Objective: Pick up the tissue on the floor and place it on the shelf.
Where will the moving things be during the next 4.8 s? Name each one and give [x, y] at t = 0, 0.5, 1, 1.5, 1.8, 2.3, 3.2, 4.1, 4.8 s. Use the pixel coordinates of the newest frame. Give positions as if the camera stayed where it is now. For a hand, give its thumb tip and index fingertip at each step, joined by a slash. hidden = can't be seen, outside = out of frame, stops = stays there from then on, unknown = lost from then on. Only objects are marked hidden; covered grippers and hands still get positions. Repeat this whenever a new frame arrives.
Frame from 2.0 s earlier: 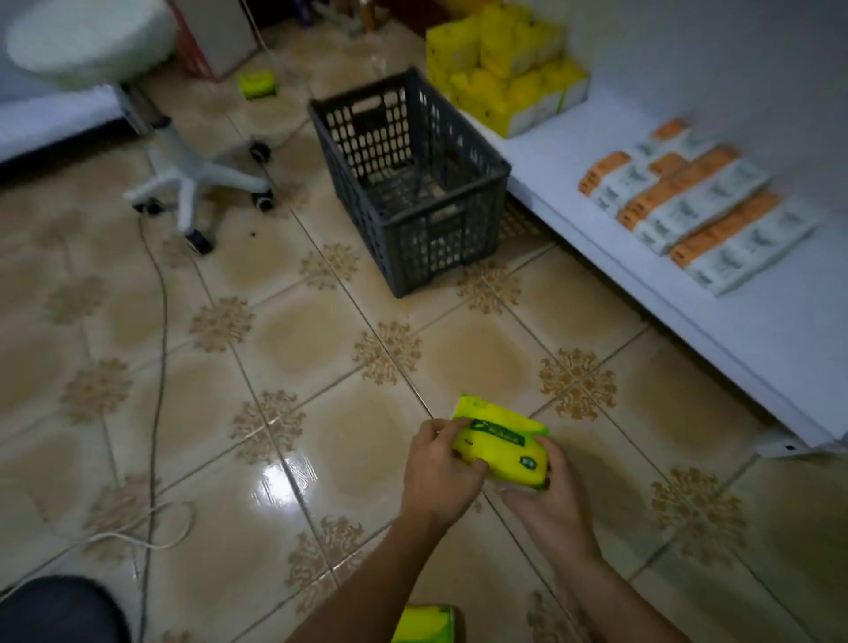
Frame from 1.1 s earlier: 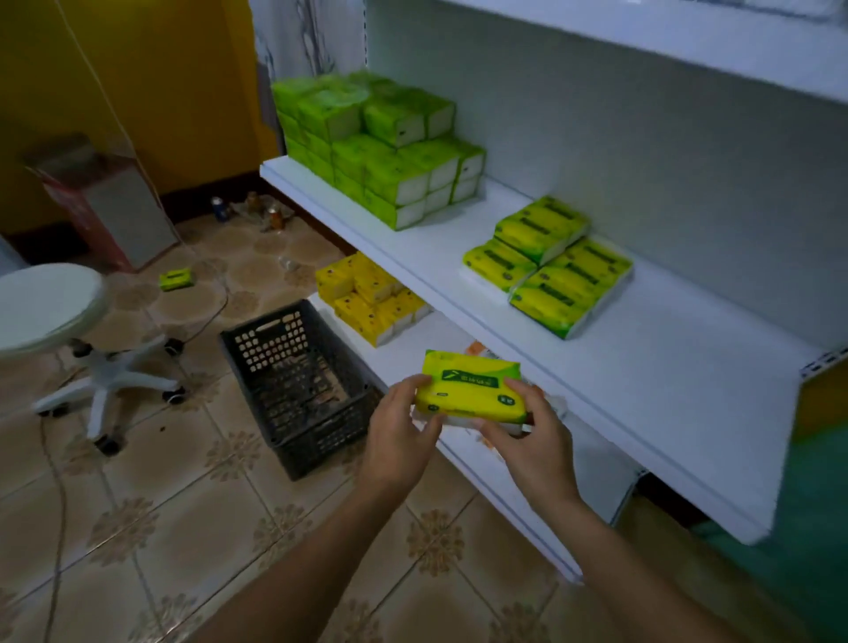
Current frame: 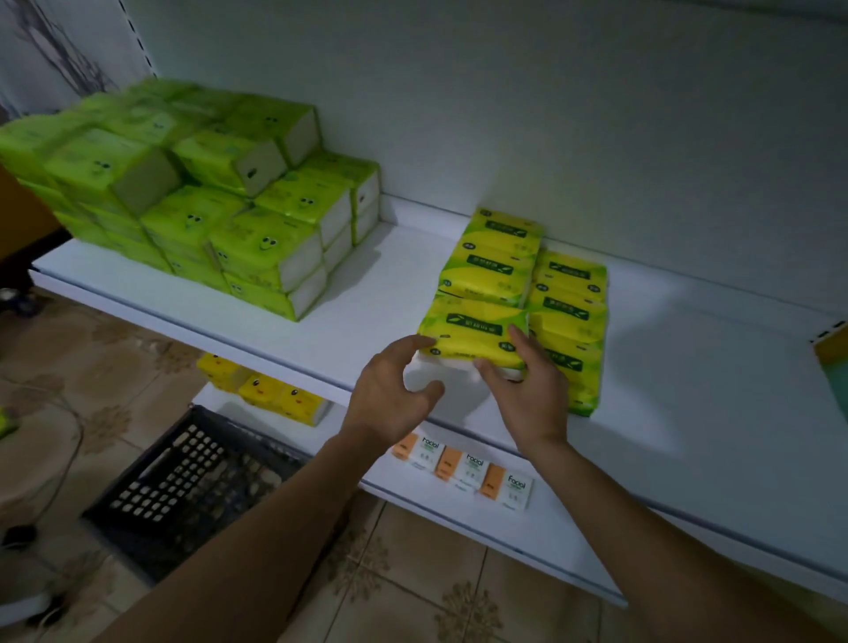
yellow-green tissue pack: [473, 331] [470, 321] [472, 313] hidden hidden hidden hidden [469, 322] [469, 322]
yellow-green tissue pack: outside outside outside outside outside outside outside [626, 628] [614, 315]
left hand: [438, 384]/[436, 339] [436, 408]/[432, 369] [401, 476]/[391, 430] outside outside outside outside outside/[506, 571] [520, 385]/[528, 345]
right hand: [478, 356]/[511, 322] [476, 346]/[509, 317] [465, 350]/[499, 302] outside outside outside outside outside/[639, 549] [614, 342]/[640, 311]

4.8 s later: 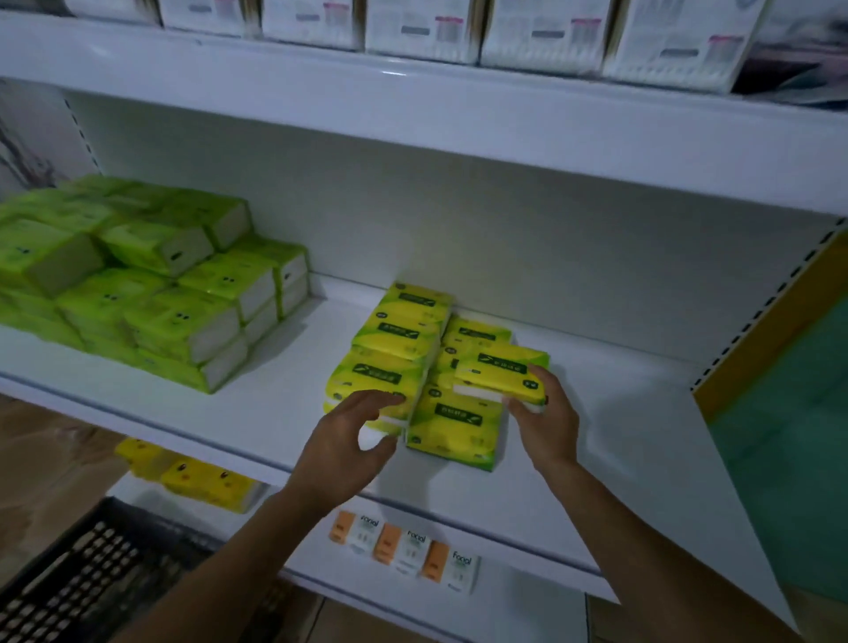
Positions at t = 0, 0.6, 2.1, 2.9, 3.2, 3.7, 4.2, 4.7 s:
yellow-green tissue pack: [501, 371] [483, 328] hidden hidden hidden hidden hidden hidden
left hand: [399, 438]/[409, 400] [393, 382]/[403, 353] outside outside outside outside outside outside
right hand: [503, 396]/[524, 367] [486, 348]/[510, 334] outside outside outside outside outside outside

